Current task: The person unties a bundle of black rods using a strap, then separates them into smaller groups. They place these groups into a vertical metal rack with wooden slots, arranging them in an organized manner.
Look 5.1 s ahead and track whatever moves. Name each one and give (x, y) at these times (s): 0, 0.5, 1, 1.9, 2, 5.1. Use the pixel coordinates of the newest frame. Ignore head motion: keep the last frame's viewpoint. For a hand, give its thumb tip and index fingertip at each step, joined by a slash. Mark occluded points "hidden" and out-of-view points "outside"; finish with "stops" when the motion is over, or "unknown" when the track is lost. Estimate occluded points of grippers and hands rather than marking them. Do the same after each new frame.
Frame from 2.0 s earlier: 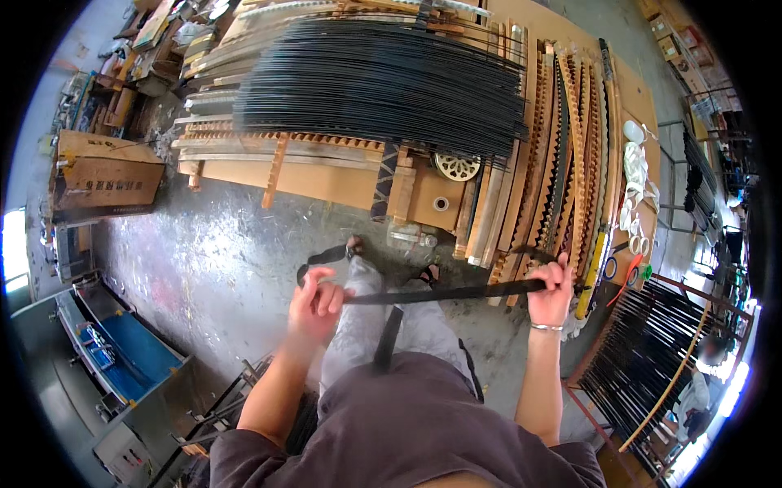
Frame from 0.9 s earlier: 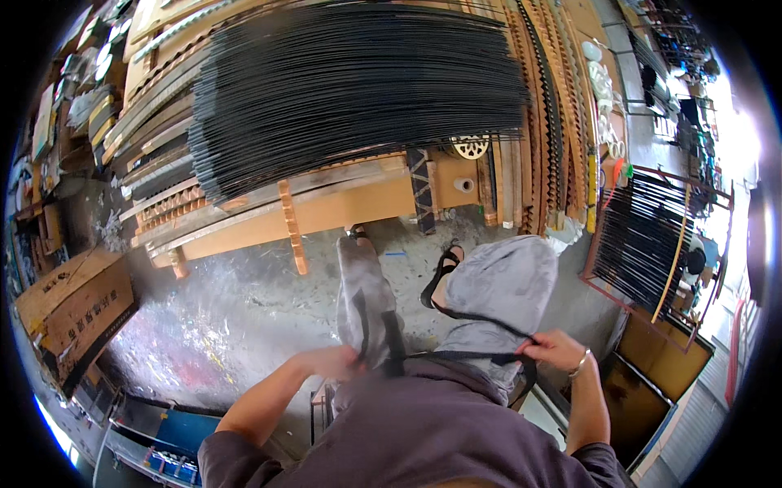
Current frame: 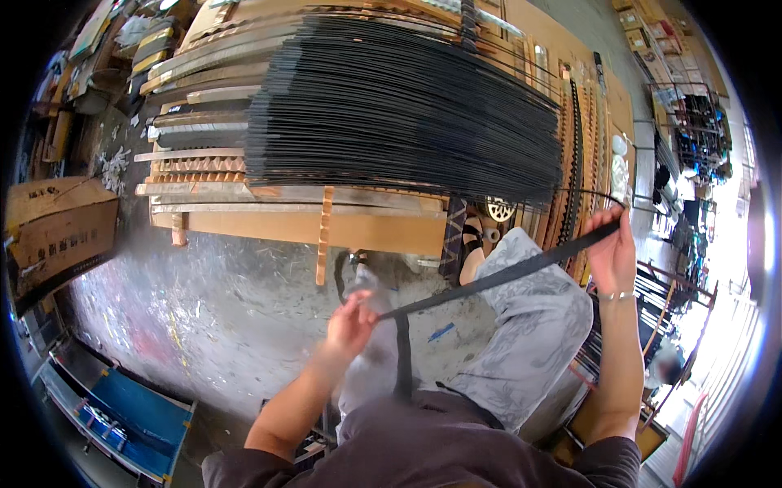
black fabric strap: (495, 279) (463, 137) (438, 112) (427, 134) (429, 129) (442, 135)
bundle of black rods: (409, 116) (409, 116) (409, 116) (384, 137) (383, 137) (391, 136)
left hand: (351, 295)/(367, 296) (367, 230)/(384, 218) (387, 204)/(398, 196) (403, 186)/(412, 175) (406, 186)/(414, 177) unknown
right hand: (628, 211)/(614, 214) (534, 37)/(518, 36) outside (415, 50)/(413, 57) (421, 39)/(416, 50) (422, 70)/(415, 71)

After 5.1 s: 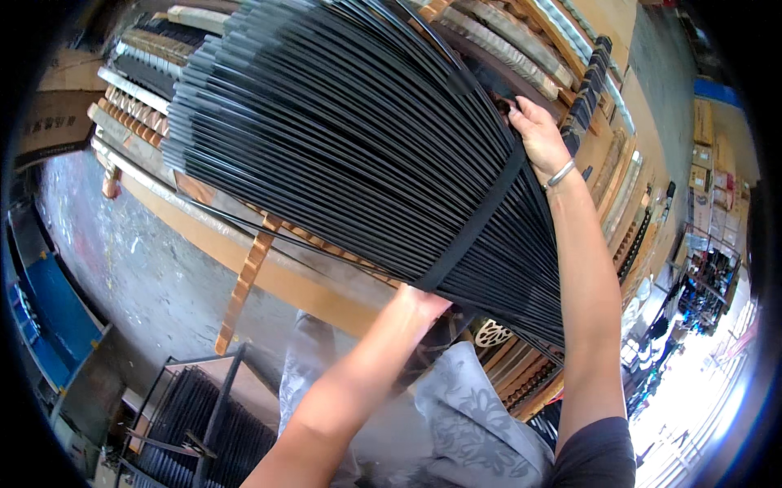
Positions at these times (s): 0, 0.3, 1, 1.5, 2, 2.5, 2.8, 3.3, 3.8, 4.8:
black fabric strap: (480, 217) (480, 197) (521, 198) (500, 213) (501, 217) (462, 221) (466, 230) (478, 252) (483, 286) (464, 278)
bundle of black rods: (409, 171) (419, 170) (455, 196) (464, 214) (456, 216) (401, 195) (387, 188) (379, 207) (386, 235) (387, 259)
right hand: (506, 106)/(493, 102) (525, 99)/(514, 98) (564, 120)/(553, 111) (556, 155)/(521, 144) (533, 110)/(504, 113) (477, 108)/(462, 131) (440, 137)/(438, 154) (436, 173)/(423, 187) (426, 207)/(417, 217) (491, 219)/(451, 225)

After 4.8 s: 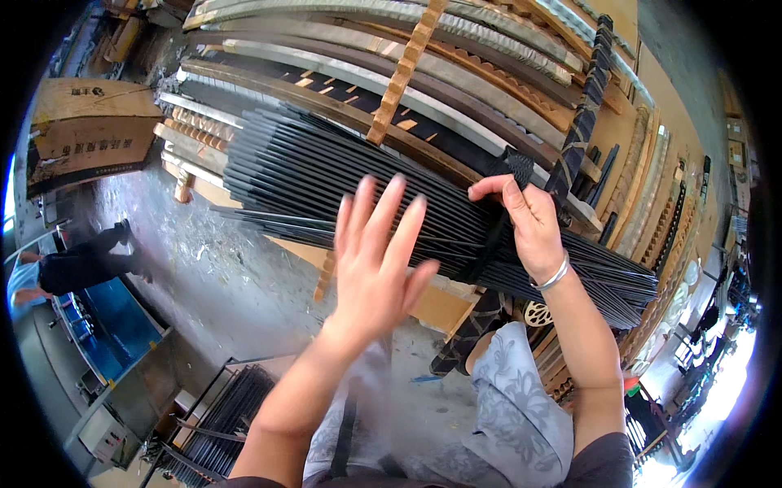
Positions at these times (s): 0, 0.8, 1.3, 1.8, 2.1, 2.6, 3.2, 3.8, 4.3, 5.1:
black fabric strap: (497, 232) (503, 228) (557, 210) (572, 213) (560, 215) (533, 197) (541, 165) (539, 121) (539, 118) (537, 161)
bundle of black rods: (434, 220) (414, 197) (430, 188) (450, 214) (439, 148) (457, 158) (470, 159) (500, 157) (491, 157) (513, 164)
notched wooden strip: (384, 120) (399, 94) (371, 84) (372, 103) (425, 49) stops
left hand: (426, 264)/(418, 211) (332, 277)/(318, 262) (295, 251)/(289, 249) (278, 265)/(282, 234) (244, 162)/(269, 145) (379, 154)/(330, 79) (441, 192)/(455, 104) (472, 169)/(477, 131) (465, 258)/(456, 248) (522, 123)/(518, 116)
right hand: (511, 178)/(484, 191) (529, 137)/(527, 164) (618, 149)/(605, 190) (652, 181)/(634, 226) (637, 162)/(610, 197) (576, 162)/(535, 180) (513, 169)/(495, 158) (524, 135)/(497, 130) (544, 127)/(510, 127) (566, 103)/(539, 108)

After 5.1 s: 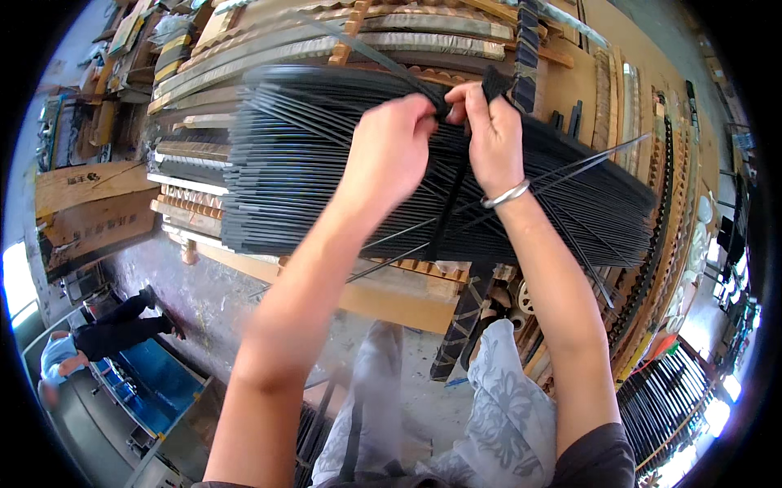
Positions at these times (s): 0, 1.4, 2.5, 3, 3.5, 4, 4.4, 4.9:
black fabric strap: (459, 159) (520, 197) (476, 251) (458, 252) (456, 214) (427, 212) (420, 186) (406, 183)
bundle of black rods: (434, 171) (455, 178) (439, 211) (422, 211) (415, 180) (398, 183) (402, 194) (384, 198)
left hand: (430, 126)/(428, 120) (443, 241)/(440, 232) (430, 217)/(450, 207) (379, 267)/(408, 251) (336, 248)/(401, 194) (351, 235)/(377, 217) (387, 173)/(387, 154) (367, 145)/(377, 137)
right hand: (468, 88)/(448, 103) (454, 155)/(455, 166) (440, 194)/(435, 216) (431, 200)/(426, 217) (414, 145)/(440, 168) (415, 170)/(414, 162) (417, 181)/(422, 179) (422, 177)/(412, 168)

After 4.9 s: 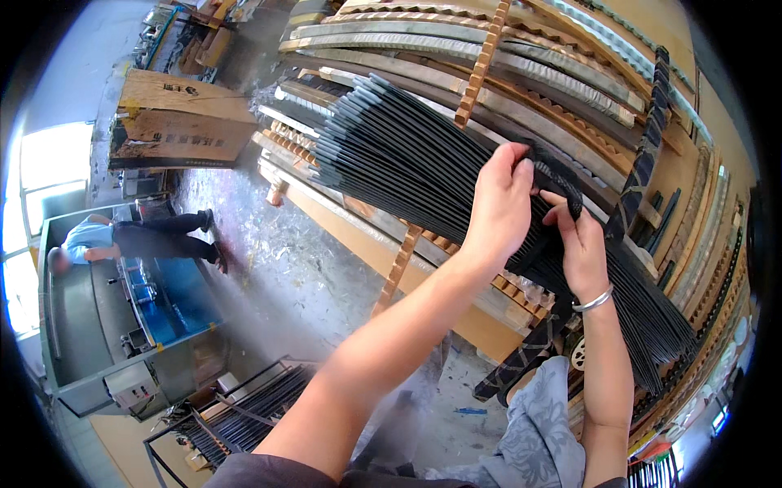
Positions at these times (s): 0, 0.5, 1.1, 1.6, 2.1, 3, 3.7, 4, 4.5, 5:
black fabric strap: (546, 207) (539, 224) (530, 224) (534, 240) (561, 240) (532, 230) (489, 215) (486, 204) (497, 227) (524, 224)
bundle of black rods: (495, 213) (510, 220) (506, 222) (503, 220) (505, 212) (507, 231) stops
left hand: (531, 162)/(538, 158) (514, 215)/(498, 212) (527, 219)/(523, 217) (531, 225)/(531, 234) (538, 234)/(523, 223) (526, 236)/(530, 248) (518, 243)/(516, 249) (508, 243)/(505, 241) (519, 243)/(522, 240) (524, 253)/(521, 246)
right hand: (560, 208)/(549, 197) (557, 200)/(563, 213) (520, 189)/(543, 195) (552, 248)/(561, 236) (595, 168)/(592, 212) (576, 148)/(586, 116) (526, 242)/(522, 230) (524, 256)/(530, 249) (542, 238)/(544, 228) (540, 260)/(545, 257)

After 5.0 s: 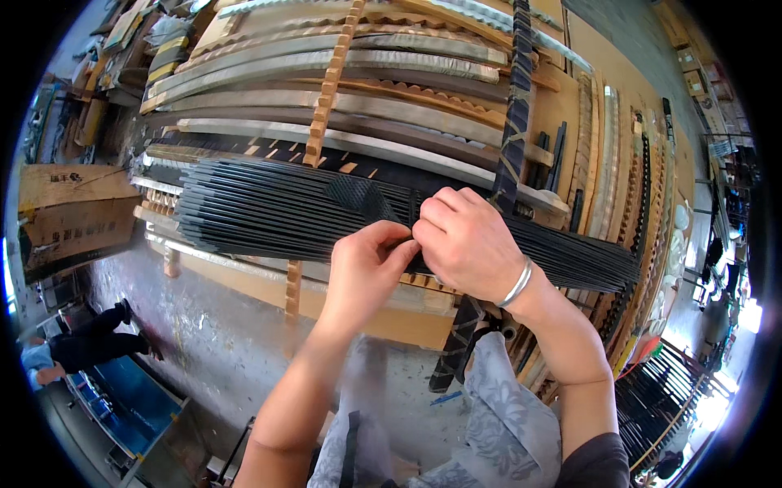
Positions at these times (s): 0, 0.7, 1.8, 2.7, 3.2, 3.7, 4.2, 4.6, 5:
black fabric strap: (409, 213) (437, 209) (428, 217) (452, 350) (437, 431) (465, 458) (406, 482) (409, 425) (445, 432)
bundle of black rods: (397, 222) (397, 222) (399, 219) (445, 324) (422, 391) (453, 428) (394, 463) (356, 433) (370, 458)
left hand: (411, 245)/(406, 239) (178, 269)/(180, 258) (413, 262)/(419, 242) (409, 453)/(479, 375) (438, 482)/(455, 429) outside/(476, 468) outside/(409, 483) (403, 436)/(392, 442) (423, 466)/(415, 465)
right hand: (430, 245)/(433, 241) (580, 178)/(576, 166) (449, 185)/(457, 202) (502, 453)/(540, 384) outside/(482, 468) outside outside (399, 453)/(386, 441) (429, 472)/(414, 460)

